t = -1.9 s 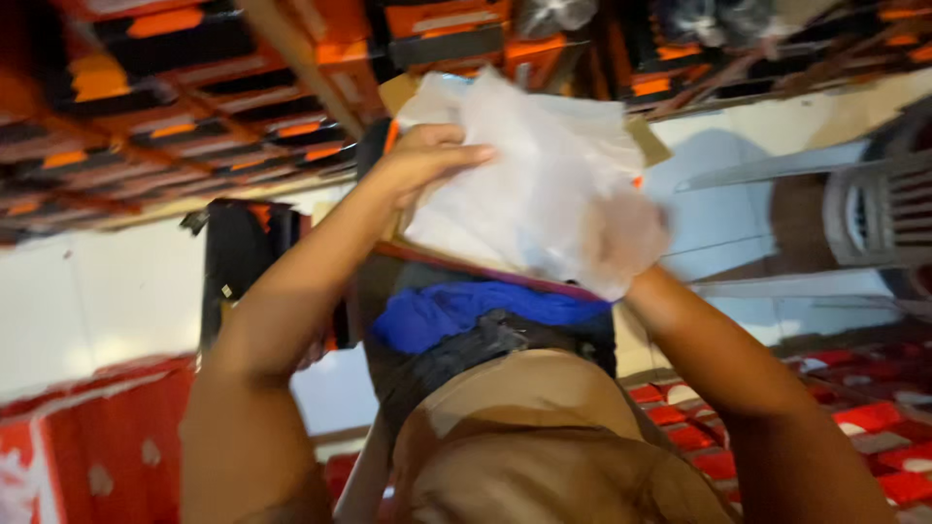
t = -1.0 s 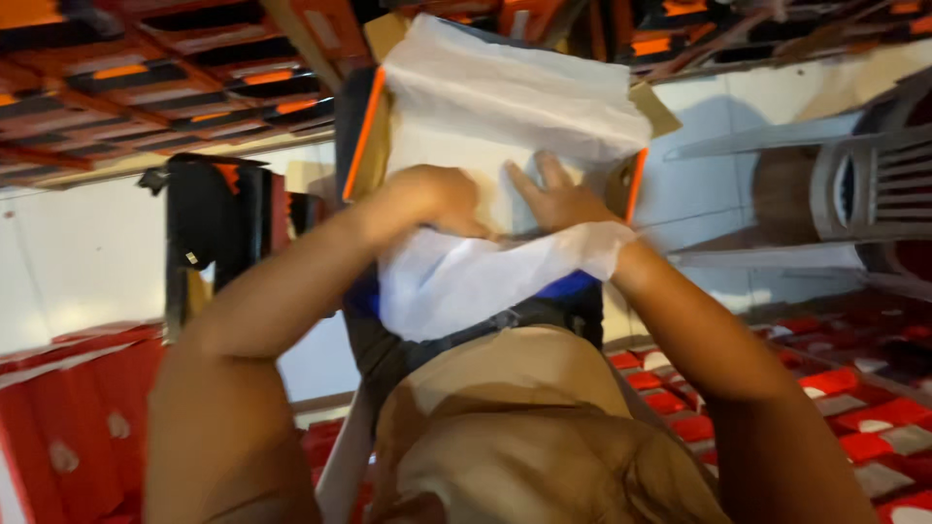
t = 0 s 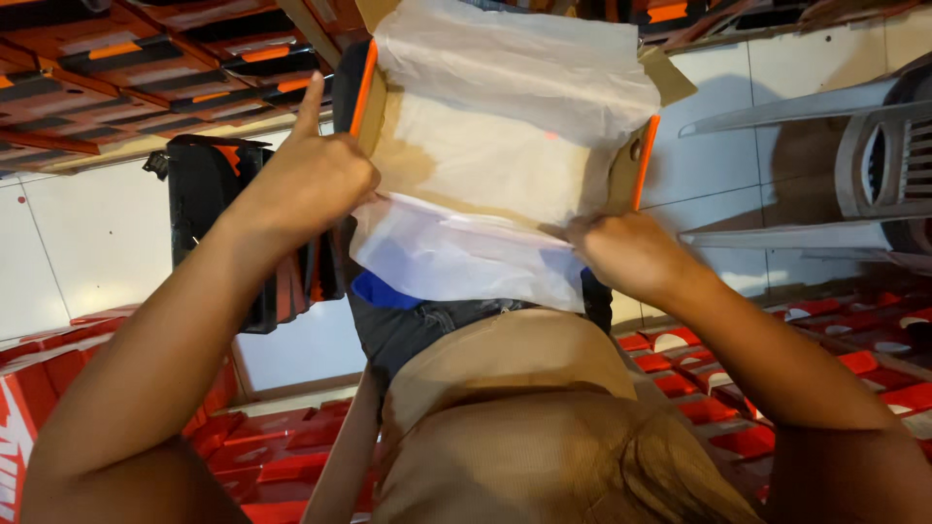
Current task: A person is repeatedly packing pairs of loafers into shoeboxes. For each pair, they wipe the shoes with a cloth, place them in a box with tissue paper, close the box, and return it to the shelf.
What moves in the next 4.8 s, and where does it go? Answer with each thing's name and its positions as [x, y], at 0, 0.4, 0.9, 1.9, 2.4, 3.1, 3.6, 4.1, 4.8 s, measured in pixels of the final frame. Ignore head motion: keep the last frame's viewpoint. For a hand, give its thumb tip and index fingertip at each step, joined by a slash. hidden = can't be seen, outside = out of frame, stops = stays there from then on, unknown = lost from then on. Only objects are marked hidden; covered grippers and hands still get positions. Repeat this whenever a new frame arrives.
open orange shoebox: [502, 143] [496, 149] [504, 146] [498, 148] [510, 124] [464, 198] [519, 112] [533, 187] [533, 187]
white tissue paper: [495, 157] [491, 164] [497, 157] [495, 157] [519, 107] [532, 100] stops
blue cloth: [386, 291] [386, 291] [386, 291] [386, 291] hidden hidden hidden hidden [587, 283]
black loafer: hidden hidden hidden hidden hidden [586, 21] [775, 46] [410, 128] [383, 89]
left hand: [349, 196]/[340, 211] [412, 229]/[397, 216] [383, 207]/[378, 212] [428, 267]/[408, 238] [483, 186]/[499, 161] [468, 258]/[494, 235] [532, 171]/[531, 104] [359, 123]/[411, 74] [313, 92]/[437, 55]
right hand: [598, 260]/[594, 255] [613, 254]/[581, 220] [626, 254]/[590, 238] [521, 226]/[545, 233] [685, 31]/[685, 10] [595, 55]/[589, 46] [757, 169]/[771, 158] [572, 326]/[574, 251] [618, 282]/[619, 276]

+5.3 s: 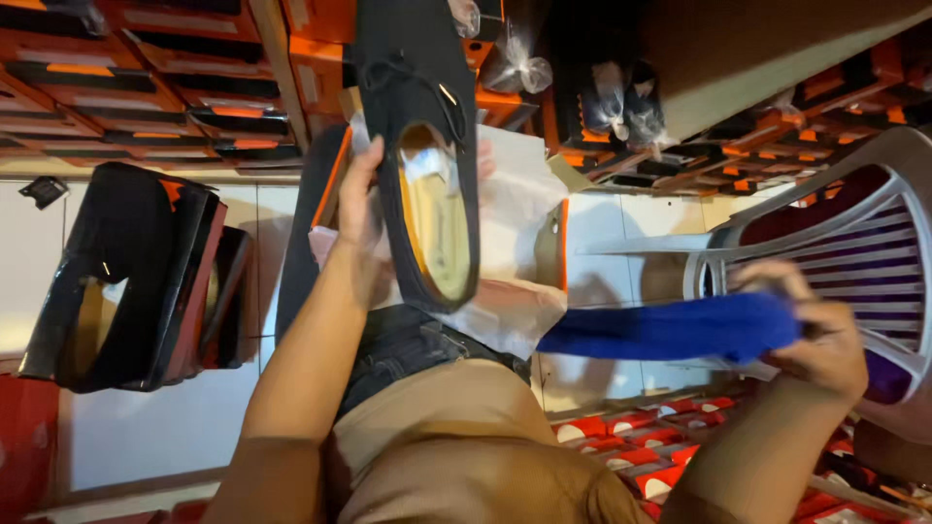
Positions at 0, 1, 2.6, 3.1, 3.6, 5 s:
blue cloth: [684, 329] [582, 129] [572, 113] [474, 282] hidden [726, 152]
black loafer: [419, 146] [485, 184] [465, 197] [377, 150] [482, 222] [512, 256]
left hand: [380, 147]/[470, 142] [492, 239]/[454, 151] [468, 221]/[431, 117] [369, 131]/[284, 62] [461, 216]/[469, 171] [401, 204]/[447, 197]
right hand: [772, 355]/[765, 340] [585, 106]/[593, 96] [567, 76]/[603, 37] [450, 297]/[458, 280] unknown

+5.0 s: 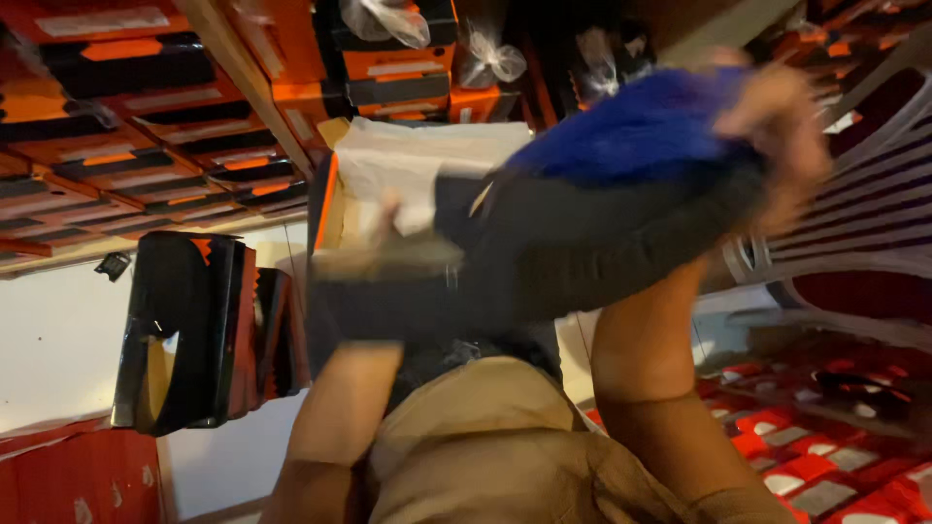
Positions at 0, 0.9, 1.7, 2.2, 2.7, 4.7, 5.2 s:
blue cloth: [641, 128] [469, 286] [466, 229] [485, 254] [552, 177] [472, 53] [475, 105]
black loafer: [510, 255] [422, 182] [403, 182] [438, 176] [470, 209] [373, 210] [408, 235]
left hand: [393, 226]/[436, 210] [391, 200]/[431, 193] [360, 190]/[389, 169] [376, 180]/[369, 142] [450, 251]/[426, 158] [304, 250]/[339, 196] [374, 206]/[423, 191]
right hand: [762, 138]/[705, 144] [486, 315]/[475, 308] [468, 261]/[494, 221] [483, 283]/[515, 260] [523, 179]/[542, 160] [465, 36]/[479, 18] [470, 258]/[483, 197]

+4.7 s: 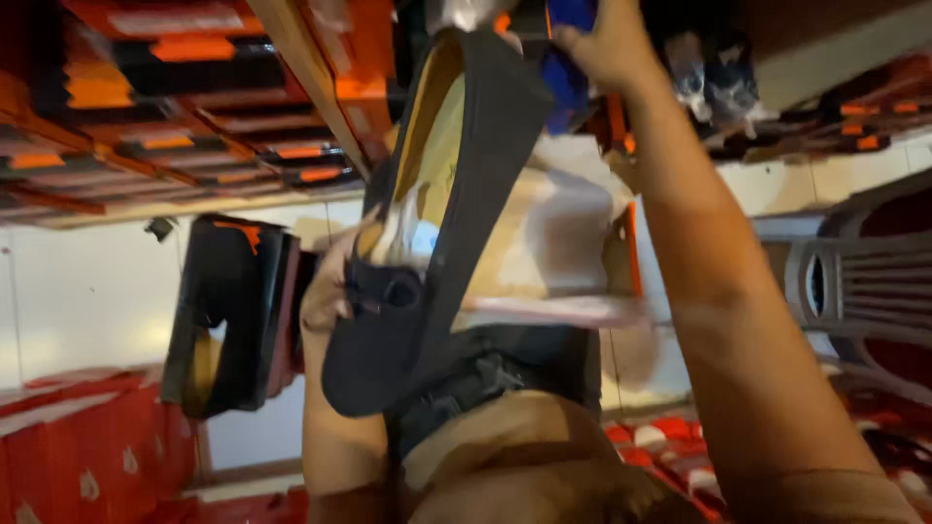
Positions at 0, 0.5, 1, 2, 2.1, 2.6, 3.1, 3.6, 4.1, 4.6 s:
white tissue paper: [546, 233] [546, 233] [546, 233] [546, 233] [546, 233] [546, 233] [547, 304] [532, 278] [537, 278] [524, 253]
blue cloth: [568, 65] [560, 122] stops
black loafer: [434, 233] [475, 278] [490, 244] [503, 288] [509, 288] [532, 294] [519, 291] [517, 287] [509, 247] hidden
left hand: [361, 279]/[398, 209] [440, 239]/[490, 216] [380, 190]/[400, 148] [465, 305]/[472, 277] [466, 306]/[480, 278] [463, 314]/[482, 280] [450, 332]/[475, 275] [420, 377]/[474, 273] [429, 324]/[470, 267] [427, 251]/[425, 197]
right hand: [552, 31]/[572, 9] [546, 326]/[570, 259] [549, 248]/[587, 248] [548, 298]/[545, 280] [580, 308]/[576, 271] [614, 346]/[643, 368] [616, 360]/[620, 378] [655, 319]/[620, 330] [682, 240]/[623, 221] [568, 278]/[563, 246]

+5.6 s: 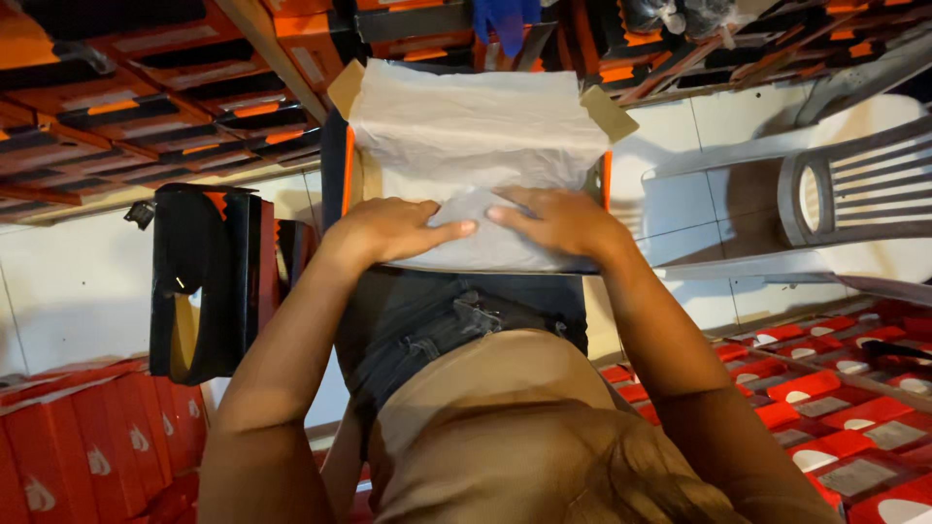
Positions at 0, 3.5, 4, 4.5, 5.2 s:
blue cloth: [504, 25] hidden hidden [665, 174] [571, 160]
black loafer: [192, 284] [189, 274] [179, 269] [144, 213] [371, 80]
left hand: [475, 233]/[437, 221] [197, 266]/[166, 269] [211, 290]/[183, 287] [183, 237]/[144, 240] [395, 125]/[354, 54]

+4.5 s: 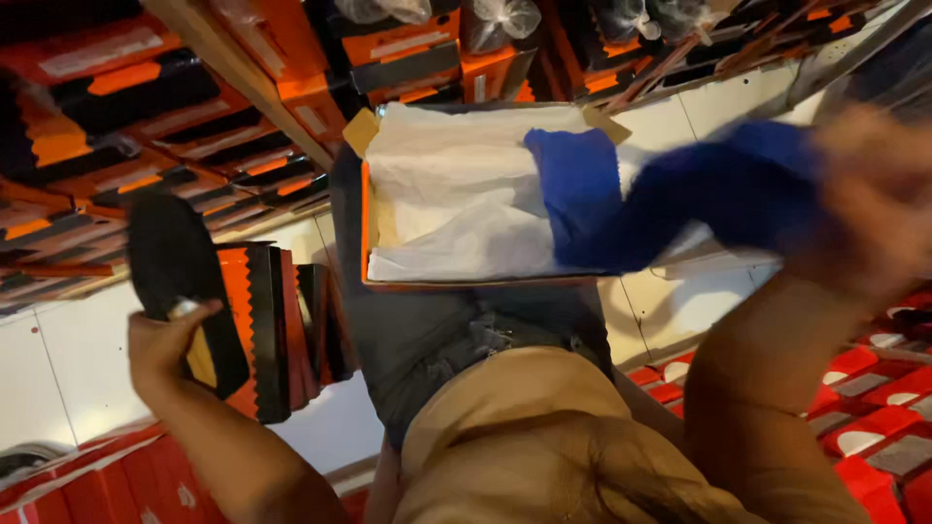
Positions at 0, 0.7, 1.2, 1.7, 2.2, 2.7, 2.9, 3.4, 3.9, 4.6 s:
blue cloth: [670, 196] [577, 187] [631, 163] [450, 301] [469, 275] [489, 248] [612, 39] [550, 37] [618, 138] [553, 226]
black loafer: [185, 291] [388, 157] [497, 164] [357, 160] [463, 199] [466, 164] [506, 197] [510, 225] [515, 244] [372, 117]
left hand: [223, 309]/[187, 315] [416, 196]/[369, 134] [478, 207]/[463, 157] [364, 202]/[375, 197] [453, 229]/[438, 178] [453, 235]/[458, 213] [486, 235]/[470, 165] [490, 243]/[487, 186] [458, 273]/[500, 183] [462, 189]/[371, 130]
right hand: [842, 249]/[866, 210] [583, 189]/[572, 161] [669, 119]/[691, 78] [454, 303]/[435, 272] unknown

